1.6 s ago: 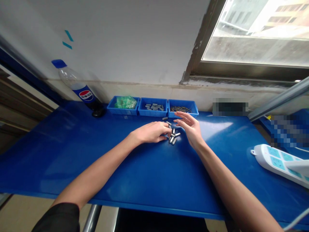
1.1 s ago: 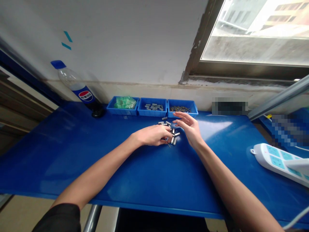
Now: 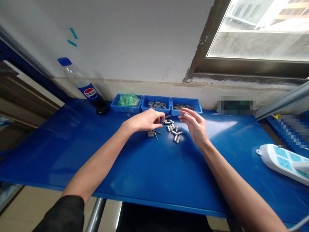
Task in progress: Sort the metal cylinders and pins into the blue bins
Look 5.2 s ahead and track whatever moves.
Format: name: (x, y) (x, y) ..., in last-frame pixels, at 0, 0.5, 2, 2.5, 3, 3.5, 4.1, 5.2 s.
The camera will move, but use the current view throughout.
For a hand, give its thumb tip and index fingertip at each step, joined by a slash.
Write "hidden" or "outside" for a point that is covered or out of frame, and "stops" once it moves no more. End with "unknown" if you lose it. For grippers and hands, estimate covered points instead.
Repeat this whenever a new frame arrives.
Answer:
left hand: (163, 127)/(164, 124) (158, 132)/(160, 132) (166, 129)/(168, 129) (170, 129)/(169, 130) (171, 121)/(174, 118) (171, 127)/(171, 126) (170, 129)/(171, 131) (151, 131)/(156, 126)
right hand: (185, 115)/(182, 111) (185, 116)/(184, 107) (185, 115)/(184, 110) (185, 116)/(183, 110) (178, 120)/(175, 118) (185, 115)/(181, 114) (186, 115)/(182, 111) (188, 116)/(185, 108)

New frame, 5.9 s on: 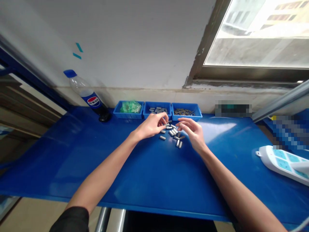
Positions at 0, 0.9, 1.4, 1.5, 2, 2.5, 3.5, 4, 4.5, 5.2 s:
left hand: (167, 128)/(168, 124) (158, 135)/(159, 132) (166, 128)/(166, 128) (168, 125)/(168, 126) (162, 133)/(161, 133) (166, 135)/(164, 135) (159, 110)/(159, 106) (166, 126)/(169, 124) (170, 123)/(168, 122) (167, 127)/(177, 124)
right hand: (180, 124)/(178, 120) (176, 123)/(177, 113) (177, 124)/(176, 120) (175, 126)/(174, 121) (171, 124)/(170, 119) (180, 123)/(180, 117) (179, 124)/(177, 124) (179, 125)/(178, 124) (172, 128)/(170, 122) (178, 124)/(176, 122)

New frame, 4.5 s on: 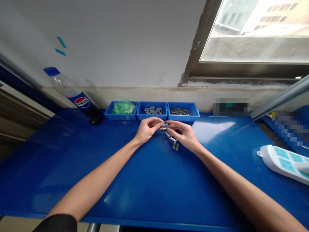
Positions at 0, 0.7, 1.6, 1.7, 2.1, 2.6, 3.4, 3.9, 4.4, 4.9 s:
silver metal cylinder: hidden hidden (163, 126) (163, 124) (162, 119) hidden hidden hidden hidden hidden
silver metal cylinder: hidden hidden (167, 129) (167, 129) (167, 129) (166, 129) (163, 130) (160, 129) hidden hidden
left hand: (166, 124)/(164, 123) (164, 129)/(173, 125) (163, 128)/(165, 127) (164, 126)/(164, 124) (163, 119)/(162, 116) (162, 132)/(175, 129) (163, 125)/(167, 124) (165, 125)/(162, 125) (162, 125)/(166, 122) (165, 135)/(173, 130)
right hand: (169, 130)/(166, 123) (174, 126)/(172, 123) (179, 125)/(177, 124) (179, 125)/(177, 124) (178, 126)/(176, 125) stops

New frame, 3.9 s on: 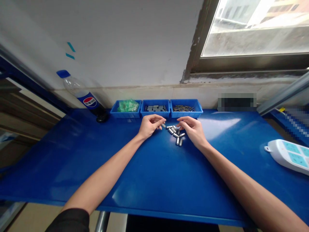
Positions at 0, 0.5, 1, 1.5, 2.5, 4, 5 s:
left hand: (168, 121)/(165, 121) (164, 121)/(169, 118) (168, 131)/(175, 126) (168, 125)/(171, 122) (167, 121)/(171, 116) (171, 123)/(169, 120) (173, 130)/(175, 125)

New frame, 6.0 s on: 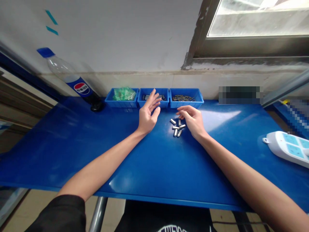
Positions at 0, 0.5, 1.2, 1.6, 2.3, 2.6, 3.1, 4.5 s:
silver metal cylinder: (173, 122) (171, 118) (168, 113) (166, 115) hidden hidden hidden hidden
left hand: (161, 107)/(159, 92) (168, 126)/(180, 125) (170, 113)/(171, 110) (171, 114)/(168, 111) (163, 110)/(167, 108) (167, 123)/(183, 123) (168, 125)/(184, 125) (158, 98)/(158, 94)
right hand: (181, 111)/(177, 110) (184, 109)/(181, 108) (183, 109)/(180, 108) (183, 109)/(180, 108) (183, 109)/(179, 108) (183, 109)/(179, 108) (189, 108)/(184, 108) (187, 108)/(182, 110)

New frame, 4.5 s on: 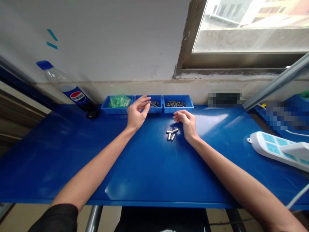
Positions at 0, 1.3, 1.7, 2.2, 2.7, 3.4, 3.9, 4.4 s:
silver metal cylinder: (169, 132) (161, 121) (156, 113) hidden hidden hidden hidden hidden
silver metal cylinder: (169, 137) (169, 137) (169, 137) (163, 120) hidden hidden hidden hidden
silver metal cylinder: (173, 137) (173, 137) (173, 137) (173, 137) (170, 130) (167, 119) (161, 121) (161, 121)
left hand: (151, 105)/(152, 101) (164, 124)/(168, 121) (159, 111)/(158, 111) (163, 120)/(167, 118) (164, 127)/(170, 128) (168, 121)/(169, 120) (153, 105)/(154, 102) (171, 133)/(175, 134)
right hand: (179, 114)/(175, 115) (182, 112)/(178, 113) (181, 113)/(177, 114) (182, 112)/(178, 113) (183, 112)/(179, 113) (183, 112)/(178, 113) (181, 113)/(176, 114) (185, 111)/(181, 111)

